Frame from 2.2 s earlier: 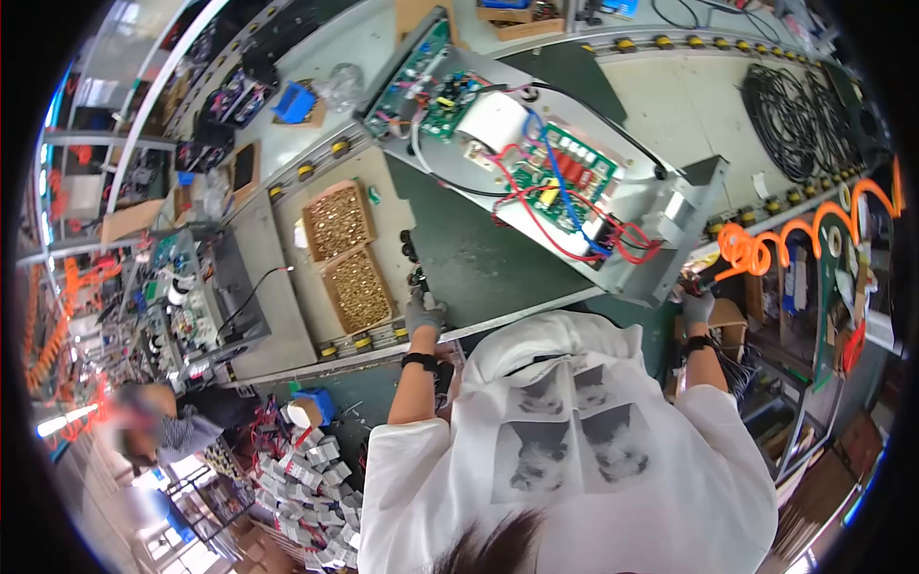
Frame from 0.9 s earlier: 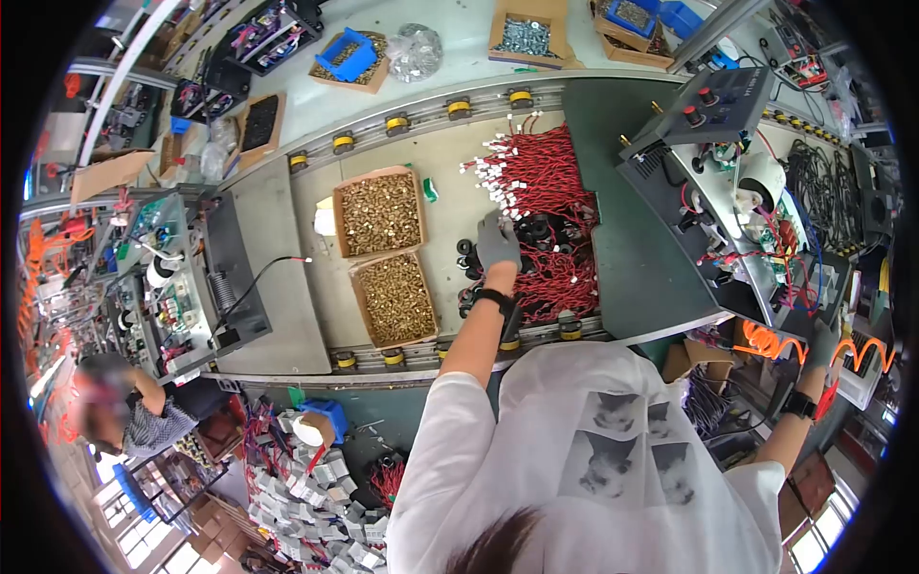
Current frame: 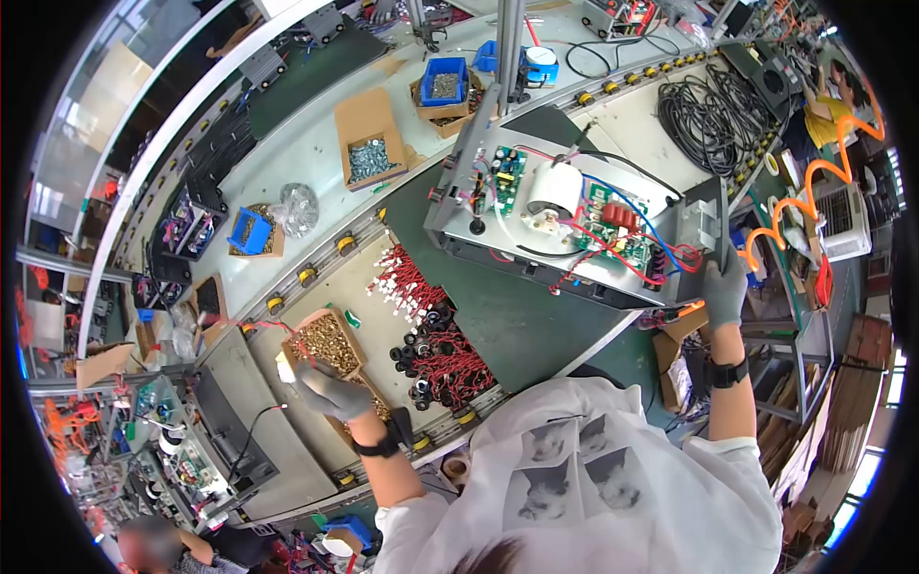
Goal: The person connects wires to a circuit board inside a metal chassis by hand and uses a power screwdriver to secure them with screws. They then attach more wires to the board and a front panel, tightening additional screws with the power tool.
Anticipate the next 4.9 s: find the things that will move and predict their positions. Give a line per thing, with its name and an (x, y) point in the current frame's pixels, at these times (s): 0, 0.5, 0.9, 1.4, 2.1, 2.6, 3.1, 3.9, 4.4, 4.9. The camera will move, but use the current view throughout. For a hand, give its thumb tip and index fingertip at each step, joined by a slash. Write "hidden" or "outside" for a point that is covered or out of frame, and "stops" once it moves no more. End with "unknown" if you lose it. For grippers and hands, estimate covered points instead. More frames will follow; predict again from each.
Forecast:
twisted red wire with white connectors: (266, 326) (535, 399) (531, 353) (518, 208) (499, 200) (498, 195) hidden hidden hidden (599, 239)
left hand: (300, 373)/(322, 369) (535, 401)/(530, 387) (527, 358)/(520, 348) (513, 229)/(497, 224) (484, 211)/(480, 202) (485, 210)/(478, 201) (482, 213)/(475, 202) (483, 213)/(478, 206) (484, 211)/(479, 205) (539, 271)/(518, 261)
right hand: (714, 262)/(723, 236) (560, 394)/(552, 370) (556, 353)/(544, 343) (526, 191)/(522, 185) (508, 191)/(504, 189) (500, 193)/(501, 189) (497, 189)/(501, 182) (500, 191)/(506, 185) (502, 191)/(503, 180) (643, 329)/(632, 319)

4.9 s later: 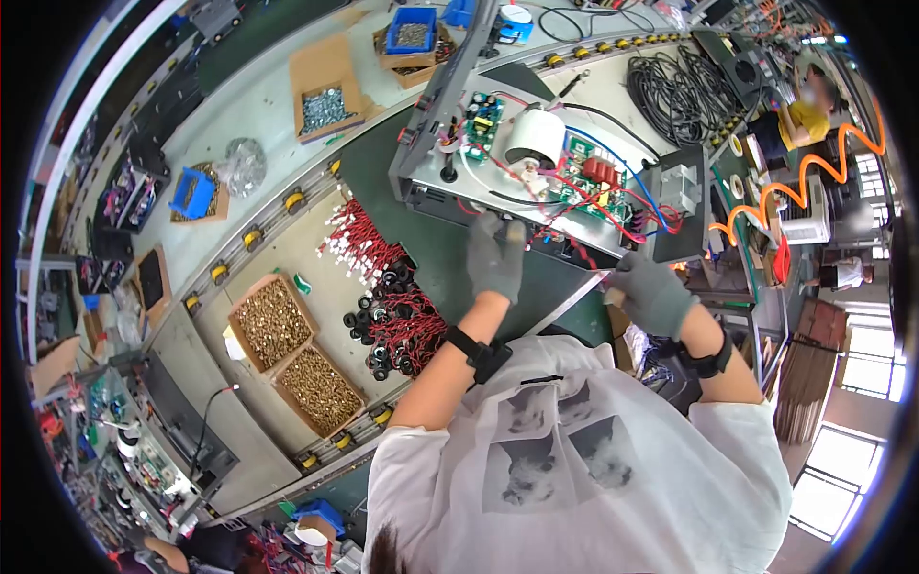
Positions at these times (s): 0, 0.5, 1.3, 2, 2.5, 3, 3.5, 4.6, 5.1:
twisted red wire with white connectors: (582, 194) (569, 150) (561, 123) (529, 131) (532, 133) (529, 123) (528, 124) (531, 116) (531, 116)
left hand: (513, 225)/(489, 215) (546, 185)/(547, 165) (533, 146)/(550, 115) (588, 220)/(595, 223) (577, 219)/(576, 214) (579, 216)/(572, 217) (579, 215)/(570, 215) (566, 216)/(559, 211) (499, 232)/(499, 227)
right hand: (627, 289)/(615, 278) (641, 225)/(636, 212) (621, 199)/(628, 197) (600, 214)/(605, 211) (603, 203)/(600, 194) (600, 200)/(597, 195) (604, 205)/(602, 199) (612, 215)/(599, 205) (545, 126)/(524, 106)

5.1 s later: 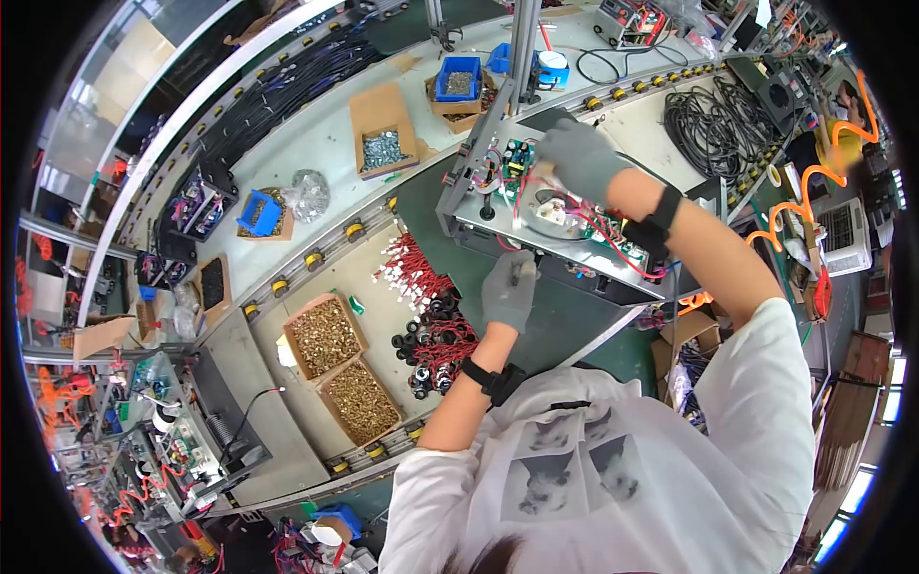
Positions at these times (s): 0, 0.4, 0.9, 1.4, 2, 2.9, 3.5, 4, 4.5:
open metal chassis with circuit boards: (567, 212) (567, 212) (587, 208) (571, 206) (578, 208) (546, 215) stops
white sleeved cable with black end: (518, 227) (518, 227) (518, 227) hidden hidden hidden (634, 240) (626, 244) (626, 247)
left hand: (529, 264)/(530, 260) (513, 269)/(507, 257) (514, 242)/(516, 240) (482, 180)/(485, 178) (489, 274)/(496, 281) (539, 264)/(529, 243) (601, 236)/(591, 233) (591, 238)/(581, 235) (602, 248)/(595, 243)
right hand: (566, 168)/(548, 152) (587, 81)/(586, 61) (722, 179)/(719, 162) (707, 277)/(707, 262) (645, 201)/(639, 210) (605, 280)/(606, 271) (585, 272)/(589, 259) (595, 276)/(594, 261) (589, 258)/(587, 247)

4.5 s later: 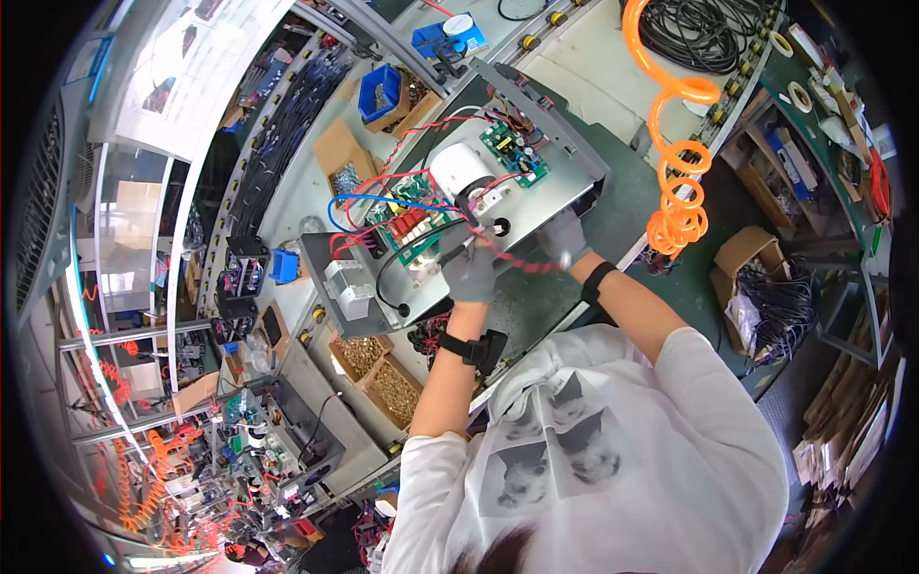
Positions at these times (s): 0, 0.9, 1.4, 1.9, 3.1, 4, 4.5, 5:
white sleeved cable with black end: (481, 234) (477, 236) (469, 240) (486, 258) (476, 232) (518, 227) (537, 225) (523, 228)
left hand: (490, 230)/(484, 225) (486, 239)/(483, 230) (451, 246)/(450, 233) (501, 303)/(505, 284) (486, 240)/(480, 220) (513, 254)/(510, 238) (407, 337)/(401, 337) (392, 360)/(383, 358)
right hand: (535, 224)/(529, 213) (525, 214)/(519, 201) (529, 236)/(529, 218) (499, 247)/(489, 227) (464, 243)/(452, 217) (484, 298)/(474, 283) (583, 198)/(582, 239) (565, 200)/(555, 238)

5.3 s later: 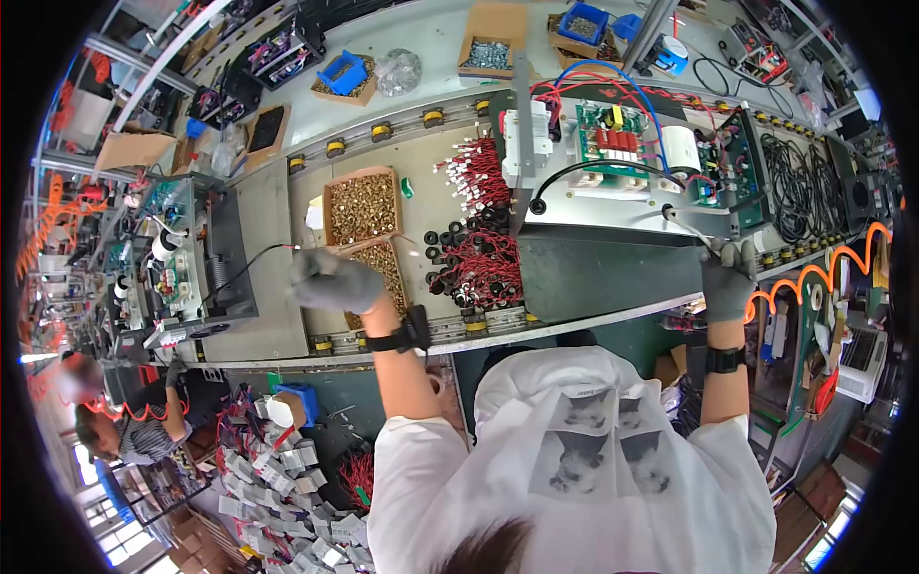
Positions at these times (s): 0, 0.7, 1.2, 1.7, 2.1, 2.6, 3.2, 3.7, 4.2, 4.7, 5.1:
black ring sensor with red lead: (302, 276) (646, 303) (722, 283) (731, 255) (711, 240) (667, 217) (670, 219) (672, 223) (666, 218) (670, 219) (656, 191)
white sleeved cable with black end: (692, 231) (733, 252) (726, 255) (716, 240) (708, 235) (705, 223) (706, 233) (698, 240) (704, 212) (700, 224) (686, 212)
left hand: (323, 251)/(314, 253) (680, 320)/(679, 292) (709, 258)/(726, 245) (705, 240)/(712, 226) (704, 234)/(710, 225) (589, 206)/(573, 189) (560, 208)/(558, 194) (697, 206)/(692, 181) (610, 188)/(616, 192) (698, 204)/(695, 190) (694, 175)/(693, 154)
right hand: (751, 243)/(735, 253) (670, 326)/(679, 292) (750, 289)/(727, 295) (767, 250)/(743, 285) (746, 241)/(738, 233) (679, 225)/(680, 211) (683, 221)/(682, 214) (689, 229)/(690, 217) (691, 213)/(689, 206) (692, 220)/(691, 211) (677, 205)/(682, 192)

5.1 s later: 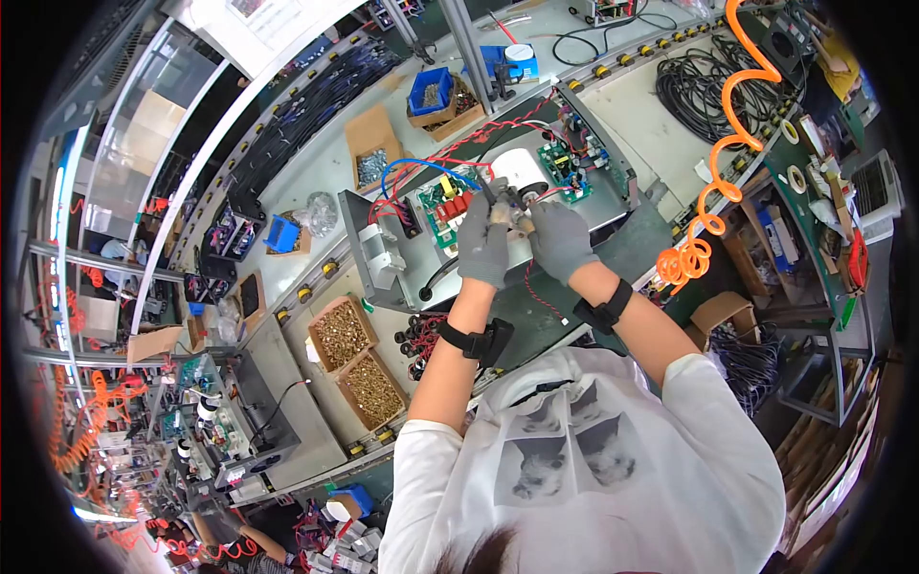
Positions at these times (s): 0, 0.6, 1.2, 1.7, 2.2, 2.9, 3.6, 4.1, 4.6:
black ring sensor with red lead: (521, 220) (547, 233) stops
pneumatic screwdriver: hidden hidden (664, 296) (702, 281) (673, 307) (664, 323) (677, 303) (672, 305) (670, 296)
white sleeved cable with black end: (545, 227) (504, 229) (512, 231) stops
left hand: (502, 205)/(499, 183) (471, 214)/(472, 200) (423, 349)/(420, 343) (385, 397)/(371, 396) (384, 399)/(385, 398) (378, 395)/(383, 392) (383, 393)/(384, 392) (385, 395)/(383, 394) (350, 394)/(347, 385)
right hand: (530, 227)/(532, 211) (549, 233)/(557, 217) (647, 302)/(659, 292) (707, 274)/(717, 256) (719, 276)/(692, 267) (713, 287)/(691, 275) (702, 272)/(687, 264) (697, 272)/(682, 264) (710, 267)/(693, 251)

